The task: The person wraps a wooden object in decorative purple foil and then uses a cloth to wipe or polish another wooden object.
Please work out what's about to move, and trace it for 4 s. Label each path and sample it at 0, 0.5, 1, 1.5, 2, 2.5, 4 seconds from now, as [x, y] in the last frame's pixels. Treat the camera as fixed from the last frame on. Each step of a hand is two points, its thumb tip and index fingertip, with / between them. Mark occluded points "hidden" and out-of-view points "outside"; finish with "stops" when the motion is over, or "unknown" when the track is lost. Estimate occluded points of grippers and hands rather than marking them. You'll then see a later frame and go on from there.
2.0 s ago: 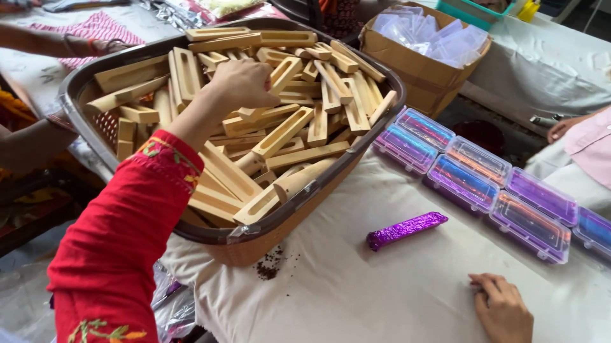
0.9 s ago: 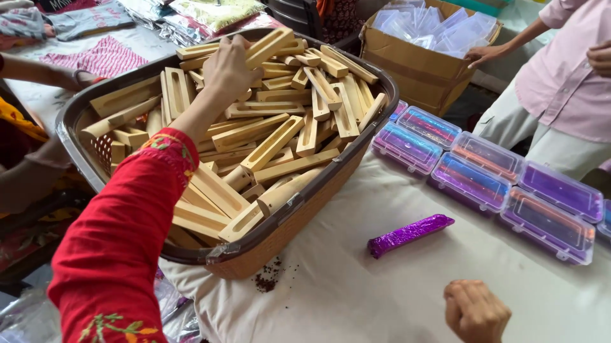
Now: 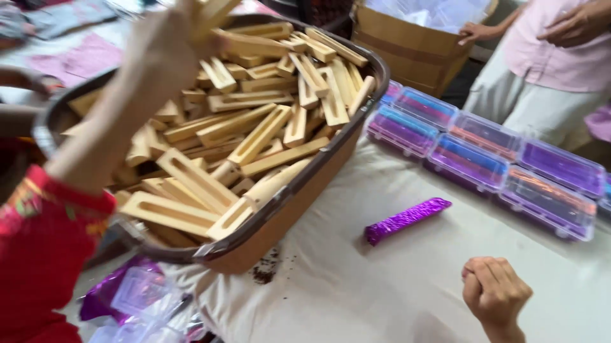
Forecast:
slotted wooden block: [208, 17] [453, 262] [446, 274] stops
slotted wooden block: [202, 29] [446, 277] [433, 285] [436, 314] [447, 305] stops
small pink and grey cloth: [468, 272] [581, 338] [501, 313] [452, 322] [427, 308] [430, 305] [436, 304]
left hand: [225, 42]/[201, 27] [433, 281]/[429, 261] [411, 300]/[421, 283] [410, 324]/[430, 289] [416, 319]/[428, 276] [413, 316]/[427, 264] [413, 312]/[425, 276]
right hand: [481, 264]/[470, 272] outside/[597, 331] [500, 318]/[512, 312] [456, 331]/[449, 314] [433, 324]/[429, 309] [437, 324]/[429, 311] [446, 323]/[441, 301]

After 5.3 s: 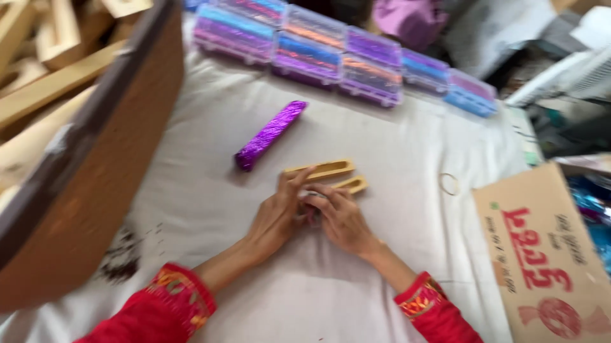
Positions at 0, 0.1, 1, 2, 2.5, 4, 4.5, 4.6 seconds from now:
small pink and grey cloth: [310, 206] [324, 204] [313, 217] [324, 202] [336, 201] [365, 179] [348, 187] [320, 205]
left hand: [311, 215]/[313, 168] [313, 216]/[312, 168] [310, 217]/[305, 177] [313, 215]/[306, 195] [314, 216]/[306, 198] [312, 213]/[312, 180] stops
right hand: [329, 206]/[316, 196] [334, 207]/[323, 187] [337, 213]/[322, 198] [328, 219]/[320, 203] [332, 204]/[332, 189] [369, 188]/[362, 174] [354, 201]/[344, 186] [329, 218]/[319, 206]

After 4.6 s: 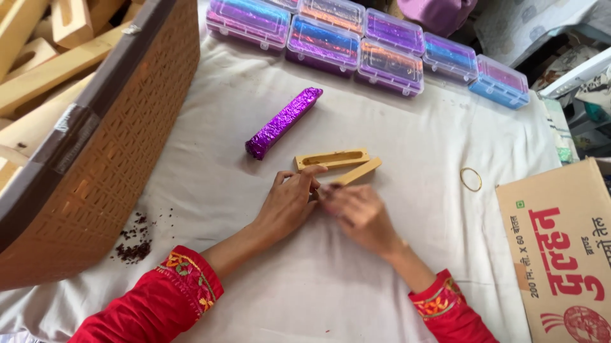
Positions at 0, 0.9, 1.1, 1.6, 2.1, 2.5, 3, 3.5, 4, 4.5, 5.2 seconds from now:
slotted wooden block: [349, 176] [347, 179] [347, 183] [346, 184] [343, 186] [345, 185] [343, 187] [344, 184] [348, 183] [356, 185] [356, 183]
small pink and grey cloth: [329, 194] [379, 175] [377, 167] [357, 182] [367, 174] [354, 181] [339, 199] [343, 188] [343, 193] [331, 198] [354, 189]
left hand: [317, 201]/[322, 169] [327, 199]/[327, 172] [329, 213]/[334, 185] [323, 210]/[319, 169] [322, 210]/[318, 168] [323, 208]/[320, 171] [326, 207]/[314, 187] [323, 206]/[315, 187] [320, 207]/[314, 188] [316, 199]/[321, 169] [317, 202]/[319, 168]
right hand: [338, 207]/[328, 195] [376, 178]/[371, 164] [381, 177]/[377, 163] [364, 195]/[353, 181] [367, 191]/[356, 176] [361, 196]/[351, 182] [342, 207]/[338, 190] [347, 200]/[340, 185] [345, 203]/[338, 189] [340, 205]/[331, 189] [352, 196]/[349, 188]

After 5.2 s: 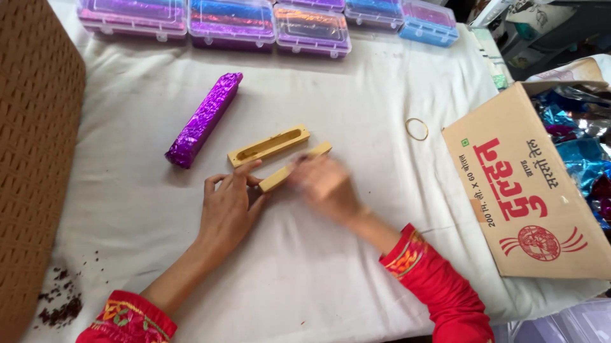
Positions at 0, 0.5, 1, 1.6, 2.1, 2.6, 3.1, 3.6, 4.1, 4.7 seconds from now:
slotted wooden block: [294, 168] [323, 160] [323, 160] [323, 160] [323, 160] [323, 160] [303, 165] [298, 169] stops
small pink and grey cloth: [299, 171] [262, 297] [255, 309] [251, 309] [249, 305] [252, 295] [311, 191] [281, 198] [292, 191] [321, 165]
left hand: [265, 194]/[256, 159] [310, 256]/[338, 224] [342, 256]/[363, 217] [345, 120]/[347, 75] [355, 123]/[333, 131] [329, 102]/[347, 112] [274, 183]/[268, 170] [277, 198]/[265, 154] [283, 196]/[271, 158] [337, 238]/[328, 194]
right hand: [299, 179]/[292, 172] [259, 303]/[247, 288] [267, 316]/[246, 313] [258, 312]/[238, 321] [261, 305]/[253, 303] [266, 317]/[242, 313] [316, 197]/[314, 204] [290, 203]/[274, 194] [300, 197]/[286, 180] [323, 167]/[314, 154]

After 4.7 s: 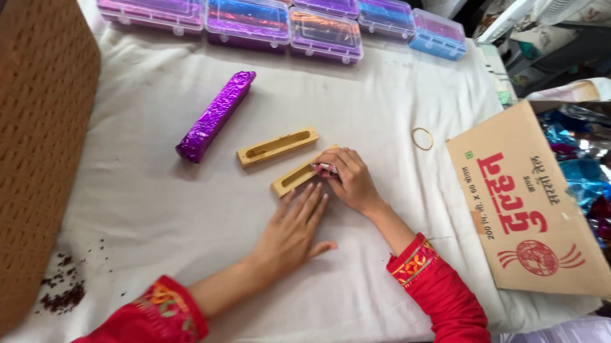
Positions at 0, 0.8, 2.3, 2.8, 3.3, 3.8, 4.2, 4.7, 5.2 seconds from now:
slotted wooden block: [305, 172] [333, 179] [300, 188] [289, 185] [307, 176] [312, 175] [311, 174] [294, 175] [289, 178]
small pink and grey cloth: [326, 170] [329, 169] [289, 187] [285, 188] [297, 184] [309, 175] [297, 179] [300, 167] [310, 160]
left hand: [339, 244]/[332, 199] [371, 283]/[375, 250] [285, 201]/[272, 183] [285, 199]/[274, 184] [285, 200]/[274, 181] [286, 198]/[273, 178] [285, 195]/[273, 176] [280, 192]/[272, 174] [279, 191]/[271, 175]
right hand: [328, 171]/[320, 158] [328, 172]/[324, 160] [303, 197]/[284, 185] [307, 195]/[287, 180] [304, 196]/[302, 181] [318, 187]/[306, 173] [311, 188]/[300, 175] [305, 190]/[293, 169] [327, 171]/[306, 159]

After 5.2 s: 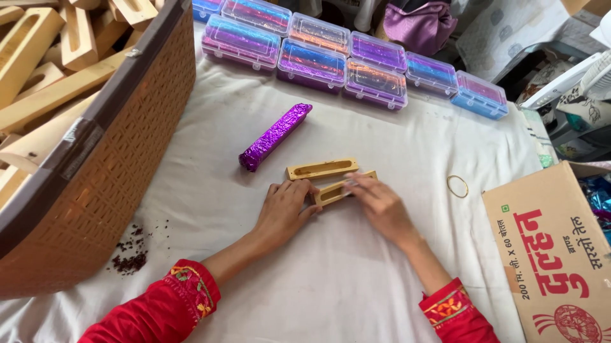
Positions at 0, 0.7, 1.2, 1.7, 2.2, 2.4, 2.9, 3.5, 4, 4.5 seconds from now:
small pink and grey cloth: [350, 186] [373, 178] [368, 182] [366, 182] [323, 217] [362, 196] [369, 191] [342, 193] [327, 201] [331, 206]
left hand: [319, 209]/[313, 194] [316, 209]/[318, 186] [322, 210]/[317, 195] [321, 210]/[316, 194] [320, 209]/[320, 196] [323, 209]/[320, 198] [306, 203]/[315, 172] [318, 211]/[315, 186] [317, 211]/[314, 183] [317, 213]/[313, 194]
right hand: [363, 199]/[347, 184] [374, 189]/[365, 179] [369, 192]/[363, 185] [369, 191]/[363, 185] [336, 217]/[330, 207] [356, 198]/[359, 188] [371, 192]/[366, 187] [344, 205]/[338, 195] [329, 214]/[327, 209] [338, 211]/[331, 191]

